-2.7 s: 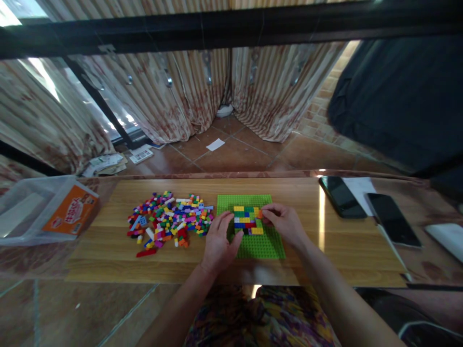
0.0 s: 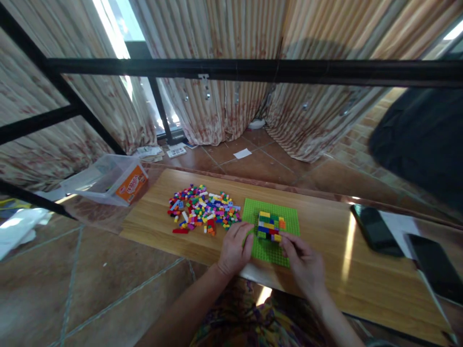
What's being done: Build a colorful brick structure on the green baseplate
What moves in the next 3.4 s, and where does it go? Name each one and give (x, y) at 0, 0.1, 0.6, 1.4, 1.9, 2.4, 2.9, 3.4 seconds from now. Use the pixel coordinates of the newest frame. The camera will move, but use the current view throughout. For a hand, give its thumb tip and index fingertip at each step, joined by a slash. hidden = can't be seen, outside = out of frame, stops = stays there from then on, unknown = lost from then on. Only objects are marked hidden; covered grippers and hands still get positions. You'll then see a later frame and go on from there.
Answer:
long red brick: (181, 230) (181, 230) (180, 233) (210, 243) (269, 230) (272, 214) stops
left hand: (250, 236)/(255, 227) (240, 238)/(245, 229) (179, 240)/(179, 231) (209, 247)/(212, 245) (263, 231)/(266, 230) (266, 207)/(269, 211) (270, 211)/(272, 216) (269, 212)/(272, 217)
right hand: (284, 240)/(279, 236) (272, 248)/(267, 244) (226, 260)/(220, 262) (217, 242)/(210, 238) (275, 231)/(270, 231) (281, 216)/(277, 216) (280, 218)/(277, 218) (278, 220)/(279, 218)

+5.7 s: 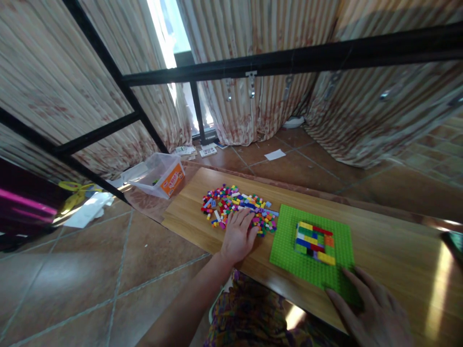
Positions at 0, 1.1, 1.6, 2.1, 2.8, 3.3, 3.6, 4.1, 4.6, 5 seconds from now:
long white brick: (247, 205) hidden (241, 223) (268, 262) (308, 274) (324, 229) stops
left hand: (256, 227)/(256, 214) (245, 199)/(246, 201) (239, 227)/(241, 225) (264, 267)/(269, 266) (288, 274)/(296, 272) (307, 220)/(310, 216) (315, 222)/(319, 225) (317, 222)/(319, 228) stops

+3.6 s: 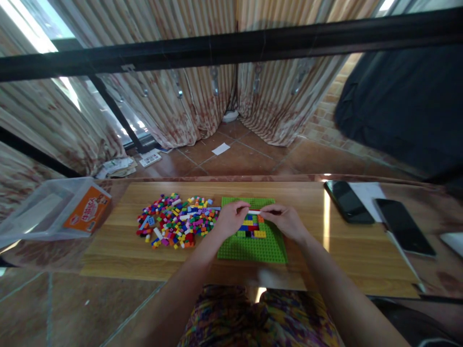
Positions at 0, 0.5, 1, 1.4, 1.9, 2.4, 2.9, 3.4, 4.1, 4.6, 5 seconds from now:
long lavender brick: (213, 208) (213, 208) (213, 208) (213, 208) (213, 208) (213, 208) (213, 208) (213, 208) (218, 207) (222, 207) (250, 216)
left hand: (248, 209)/(252, 209) (249, 208)/(253, 212) (249, 207)/(252, 212) (248, 207)/(252, 212) (247, 208)/(251, 212) (249, 211)/(252, 212) (248, 210)/(252, 213) (240, 212)/(243, 208) (218, 211)/(219, 209) (224, 211)/(225, 209) (250, 221)/(253, 212)
right hand: (261, 213)/(260, 214) (260, 213)/(259, 214) (261, 213)/(260, 214) (261, 213)/(260, 214) (261, 213)/(261, 214) (261, 210)/(261, 212) (260, 212)/(259, 215) (274, 209)/(270, 211) (291, 228)/(287, 226) stops

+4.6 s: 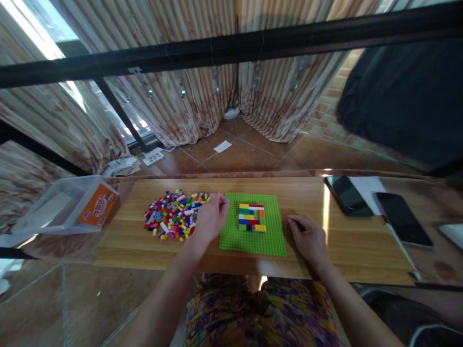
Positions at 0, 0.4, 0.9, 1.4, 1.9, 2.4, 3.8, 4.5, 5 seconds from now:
long lavender brick: (224, 201) (251, 210) (255, 211) (257, 212) (258, 211) (258, 214) stops
left hand: (227, 205)/(227, 203) (251, 215)/(254, 206) (253, 214)/(255, 211) (255, 215)/(254, 213) (264, 218)/(259, 210) (253, 211)/(256, 211) (180, 223)/(185, 219) (183, 222)/(188, 220) (193, 220)/(202, 215)

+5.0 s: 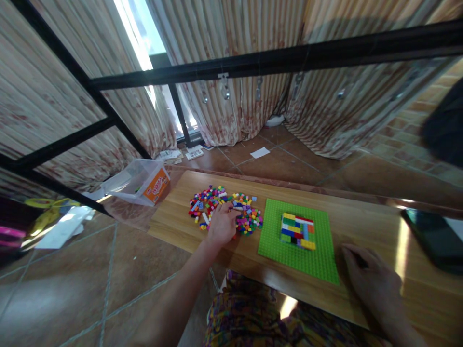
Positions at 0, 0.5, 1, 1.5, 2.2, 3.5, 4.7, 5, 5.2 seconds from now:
white brick: (205, 218) (205, 218) (207, 219) (209, 218) (211, 218) (271, 229) (303, 227) stops
left hand: (233, 217)/(241, 214) (198, 217)/(203, 214) (208, 223)/(205, 214) (206, 218)/(208, 217) (208, 218)/(209, 219) (264, 232)/(266, 233) (297, 224)/(297, 225) (300, 227)/(299, 225) (306, 227)/(301, 225)

